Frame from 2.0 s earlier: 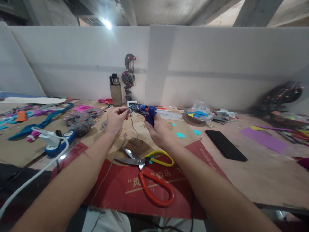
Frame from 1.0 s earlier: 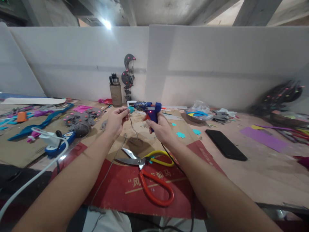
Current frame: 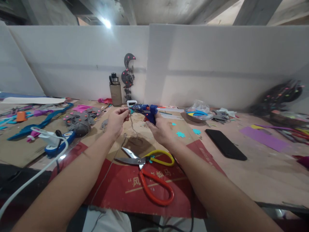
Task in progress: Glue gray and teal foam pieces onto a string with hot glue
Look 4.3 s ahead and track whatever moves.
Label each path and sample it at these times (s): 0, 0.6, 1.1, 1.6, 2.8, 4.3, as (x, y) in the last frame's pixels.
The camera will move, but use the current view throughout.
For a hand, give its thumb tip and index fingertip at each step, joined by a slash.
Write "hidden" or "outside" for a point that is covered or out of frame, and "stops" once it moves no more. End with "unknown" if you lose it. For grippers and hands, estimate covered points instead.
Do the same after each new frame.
blue hot glue gun: (148, 111) (148, 110) (151, 108) (156, 121) hidden hidden
string with teal and gray foam pieces: (130, 110) (130, 110) (130, 109) (138, 114) (145, 116) (144, 118)
left hand: (132, 110)/(130, 111) (132, 110)/(130, 110) (131, 109)/(128, 110) (137, 114)/(136, 114) (144, 117)/(144, 117) (143, 117)/(143, 118)
right hand: (147, 120)/(146, 115) (147, 120)/(146, 114) (149, 119)/(148, 114) (155, 126)/(160, 126) (145, 118)/(145, 120) (145, 119)/(146, 122)

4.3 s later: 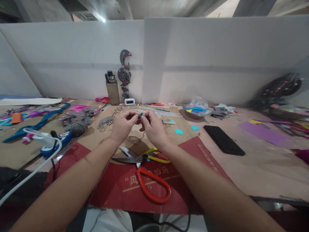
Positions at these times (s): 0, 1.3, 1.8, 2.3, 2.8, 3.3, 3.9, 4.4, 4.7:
string with teal and gray foam pieces: (141, 117) (141, 119) (141, 119) (140, 120) (138, 122) (140, 118) (139, 119) (120, 106) (125, 109)
left hand: (140, 115)/(140, 116) (141, 116)/(141, 118) (141, 116)/(141, 118) (141, 117)/(140, 120) (139, 116)/(137, 120) (139, 115)/(139, 117) (141, 116)/(138, 118) (119, 106)/(117, 105) (124, 108)/(123, 108)
right hand: (141, 117)/(142, 120) (143, 116)/(146, 119) (144, 116)/(144, 118) (141, 118)/(142, 120) (140, 118)/(139, 120) (143, 116)/(143, 119) (141, 117)/(140, 119) (154, 113)/(153, 118) (155, 129)/(157, 129)

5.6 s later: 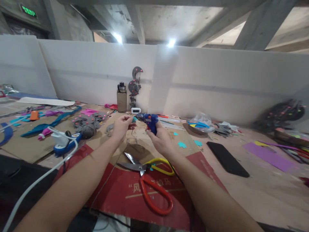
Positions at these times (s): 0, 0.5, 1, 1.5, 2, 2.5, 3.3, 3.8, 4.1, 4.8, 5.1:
string with teal and gray foam pieces: (134, 120) (135, 120) (134, 120) (135, 120) (135, 120) (135, 119) (145, 123) (146, 125) (147, 126) (148, 128) (148, 129)
left hand: (134, 117)/(132, 119) (135, 118)/(133, 119) (135, 118)/(133, 118) (135, 117)/(133, 119) (135, 117)/(133, 118) (136, 117)/(134, 118) (143, 123)/(143, 123) (145, 124)/(144, 124) (146, 125)/(145, 125) (147, 127)/(147, 127) (148, 128)/(147, 128)

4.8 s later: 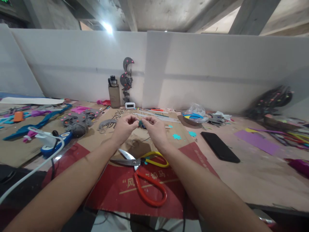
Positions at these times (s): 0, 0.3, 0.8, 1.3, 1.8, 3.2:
left hand: (139, 122)/(139, 122) (140, 123)/(139, 123) (139, 121)/(141, 121) (139, 120)/(140, 122) (133, 114)/(131, 121) (139, 123)/(138, 124)
right hand: (143, 119)/(142, 121) (141, 120)/(141, 123) (144, 119)/(143, 122) (145, 117)/(146, 121) (145, 118)/(148, 123) (141, 122)/(139, 120)

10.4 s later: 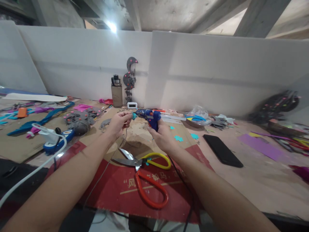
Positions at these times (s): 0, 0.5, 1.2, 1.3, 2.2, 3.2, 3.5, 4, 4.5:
blue hot glue gun: (151, 115) (150, 116) (151, 116) (151, 116) (151, 115) (155, 114) (155, 122) (148, 127) hidden
string with teal and gray foam pieces: (134, 116) (134, 116) (134, 116) (134, 116) (134, 116) (134, 115) (137, 118) (142, 122) (141, 119)
left hand: (134, 115)/(132, 117) (134, 115)/(131, 116) (134, 115)/(131, 117) (134, 115)/(131, 117) (135, 115)/(132, 116) (134, 115)/(131, 116) (137, 119)/(135, 118) (141, 124)/(140, 122) (141, 122)/(140, 119)
right hand: (149, 126)/(148, 119) (148, 126)/(148, 119) (149, 126)/(148, 120) (149, 126)/(148, 120) (149, 125)/(148, 119) (151, 123)/(151, 119) (154, 129)/(155, 128) (150, 122)/(152, 124) (142, 121)/(143, 121)

